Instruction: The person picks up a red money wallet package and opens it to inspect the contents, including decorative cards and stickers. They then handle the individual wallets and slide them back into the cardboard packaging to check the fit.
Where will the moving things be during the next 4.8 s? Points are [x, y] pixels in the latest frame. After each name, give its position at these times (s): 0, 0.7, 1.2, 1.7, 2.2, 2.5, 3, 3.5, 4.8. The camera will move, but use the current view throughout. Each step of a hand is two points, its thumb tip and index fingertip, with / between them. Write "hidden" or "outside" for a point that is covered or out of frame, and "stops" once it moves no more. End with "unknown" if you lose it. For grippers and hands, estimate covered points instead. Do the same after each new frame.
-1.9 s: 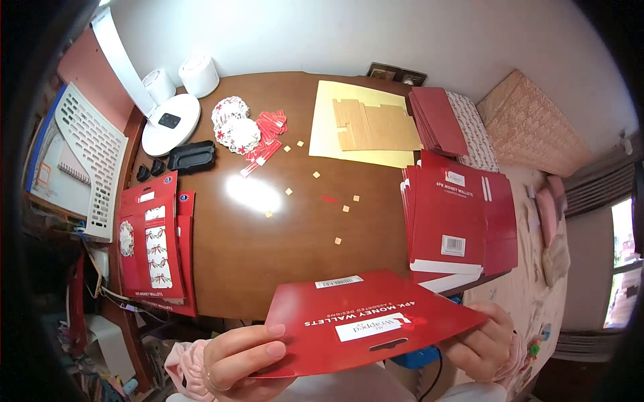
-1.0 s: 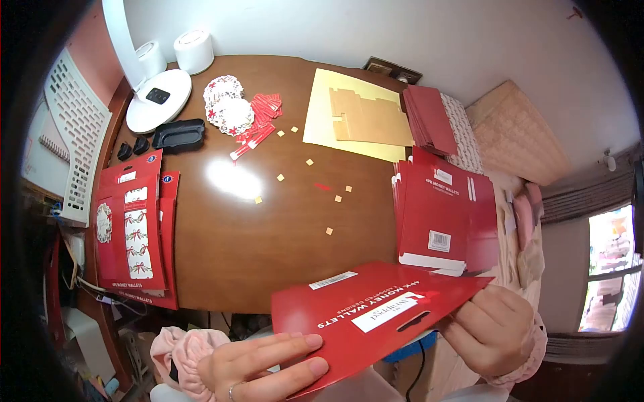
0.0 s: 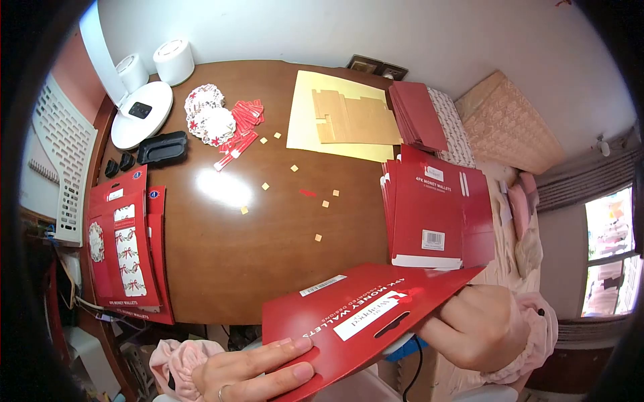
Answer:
red money wallet package: [354, 316] [353, 315] [355, 314] [356, 310] [355, 307] [354, 306] [354, 304] [350, 301] [348, 294]
left hand: [289, 376]/[281, 385] [287, 375]/[282, 382] [277, 371]/[289, 375] [285, 374]/[287, 376] [287, 372]/[301, 372] [289, 373]/[286, 377] [293, 371]/[284, 375] [287, 371]/[279, 375] [273, 367]/[289, 362]
right hand: [435, 332]/[424, 316] [431, 332]/[420, 315] [427, 337]/[426, 326] [420, 327]/[428, 323] [431, 324]/[434, 321] [428, 323]/[430, 321] [435, 332]/[431, 320] [437, 327]/[433, 317] [442, 312]/[429, 296]

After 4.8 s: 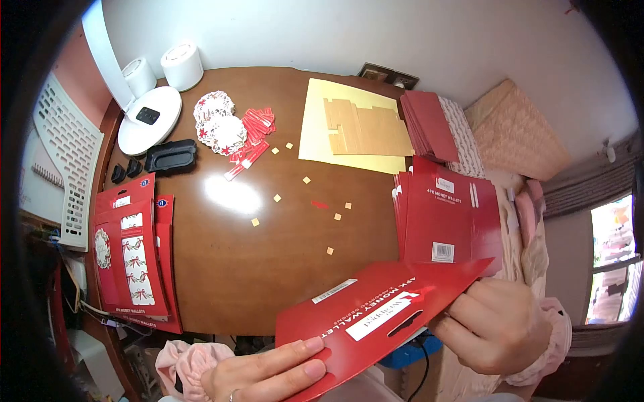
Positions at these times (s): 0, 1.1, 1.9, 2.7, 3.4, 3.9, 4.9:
red money wallet package: [364, 314] [352, 312] [352, 305] [352, 297] [345, 305] [349, 303] [314, 315]
left hand: [288, 383]/[307, 380] [314, 370]/[315, 380] [306, 366]/[299, 369] [269, 355]/[275, 344] [286, 357]/[261, 325] [281, 338]/[288, 299] [216, 300]/[242, 278]
right hand: [454, 329]/[442, 315] [396, 364]/[375, 348] [386, 365]/[383, 358] [392, 361]/[385, 355] [383, 361]/[365, 345] [388, 346]/[354, 330] [384, 279]/[368, 261]

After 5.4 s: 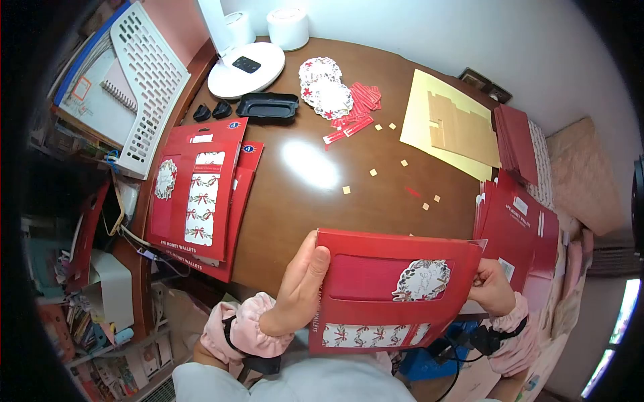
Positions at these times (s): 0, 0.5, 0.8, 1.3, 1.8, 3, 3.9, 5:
red money wallet package: [388, 294] [394, 296] [396, 296] [395, 295] [391, 259] [468, 284] [460, 295] [453, 302]
left hand: [318, 246]/[343, 232] [330, 260]/[351, 244] [332, 262]/[352, 244] [323, 249]/[343, 234] [288, 210]/[317, 211] [353, 276]/[352, 255] [348, 313]/[357, 303] [363, 310]/[381, 293]
right hand: [452, 291]/[444, 271] [455, 291]/[449, 278] [452, 289]/[446, 275] [455, 293]/[445, 282] [491, 278]/[491, 249] [501, 318]/[515, 309] [501, 326]/[516, 322] [505, 337]/[508, 325]

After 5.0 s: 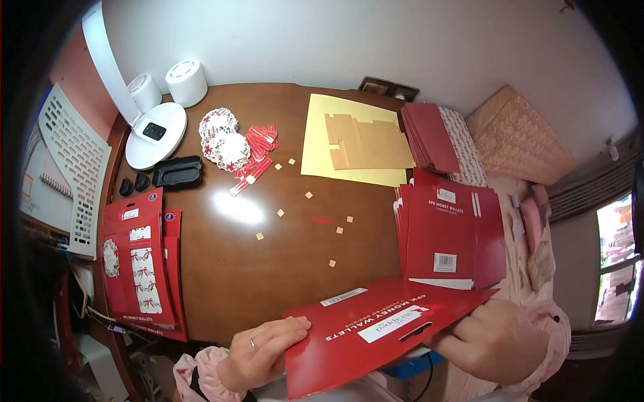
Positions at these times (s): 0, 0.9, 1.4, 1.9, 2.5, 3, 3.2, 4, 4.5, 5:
red money wallet package: [370, 322] [313, 302] [321, 305] [327, 309] [304, 270] [360, 312] [376, 330] [366, 326] [367, 322] [363, 313]
left hand: [295, 343]/[299, 328] [246, 322]/[261, 304] [250, 333]/[266, 315] [257, 333]/[273, 317] [229, 319]/[243, 289] [248, 314]/[214, 265] [257, 335]/[214, 310] [280, 387]/[267, 359] [281, 380]/[260, 359] [274, 353]/[265, 341]
right hand: [439, 341]/[437, 330] [379, 314]/[361, 301] [392, 318]/[377, 307] [381, 325]/[370, 313] [404, 312]/[413, 262] [446, 304]/[449, 286] [454, 310]/[481, 290] [443, 328]/[463, 317] [432, 331]/[455, 318] [433, 317]/[450, 311]

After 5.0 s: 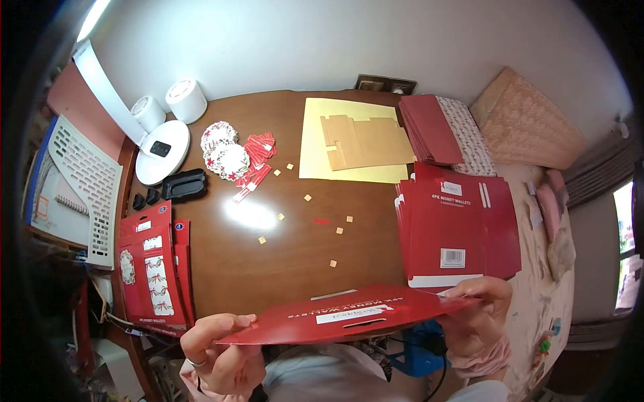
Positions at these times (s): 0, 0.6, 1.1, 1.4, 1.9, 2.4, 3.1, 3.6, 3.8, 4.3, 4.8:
left hand: [257, 347]/[248, 334] [254, 334]/[251, 329] [269, 322]/[264, 322] [281, 318]/[237, 318] [277, 316]/[235, 288] [304, 325]/[268, 300] [295, 321]/[262, 286] [283, 316]/[232, 277] [278, 328]/[276, 326] [311, 330]/[320, 316] [313, 334]/[319, 318]
right hand: [427, 317]/[442, 311] [428, 308]/[439, 297] [420, 301]/[434, 294] [425, 304]/[458, 272] [422, 307]/[417, 300] [420, 307]/[424, 295] [405, 311]/[418, 289] [401, 310]/[412, 290] [401, 313]/[407, 301] [403, 314]/[402, 303] [404, 314]/[403, 304]

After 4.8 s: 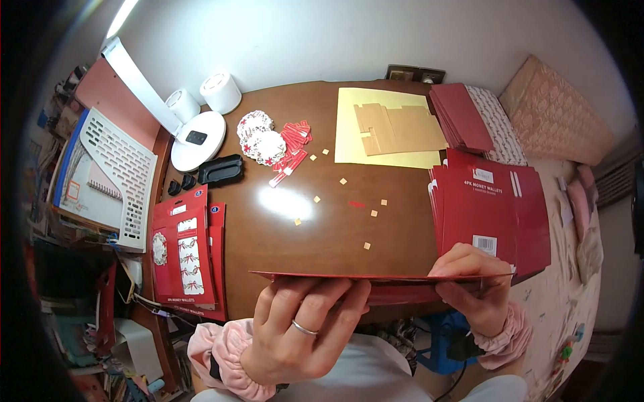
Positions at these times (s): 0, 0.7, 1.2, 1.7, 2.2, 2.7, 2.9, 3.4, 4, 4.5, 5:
red money wallet package: [384, 288] [385, 285] [370, 280] [360, 273] [359, 275] [362, 275] [355, 282] [344, 291] [334, 286] [341, 332] [281, 315]
left hand: [343, 306]/[350, 288] [317, 307]/[319, 286] [317, 299]/[317, 284] [313, 293]/[312, 281] [315, 300]/[321, 287] [324, 354]/[324, 323] [317, 359]/[338, 303] [296, 326]/[328, 281] [299, 329]/[333, 295] [312, 288]/[305, 283] [282, 321]/[271, 315]
right hand: [434, 289]/[434, 278] [434, 290]/[438, 259] [396, 327]/[392, 305] [377, 311]/[369, 283] [380, 308]/[364, 286] [377, 309]/[359, 285] [375, 317]/[352, 290] [366, 311]/[349, 290] [360, 308]/[340, 290] [331, 334]/[310, 327] [319, 341]/[303, 322]

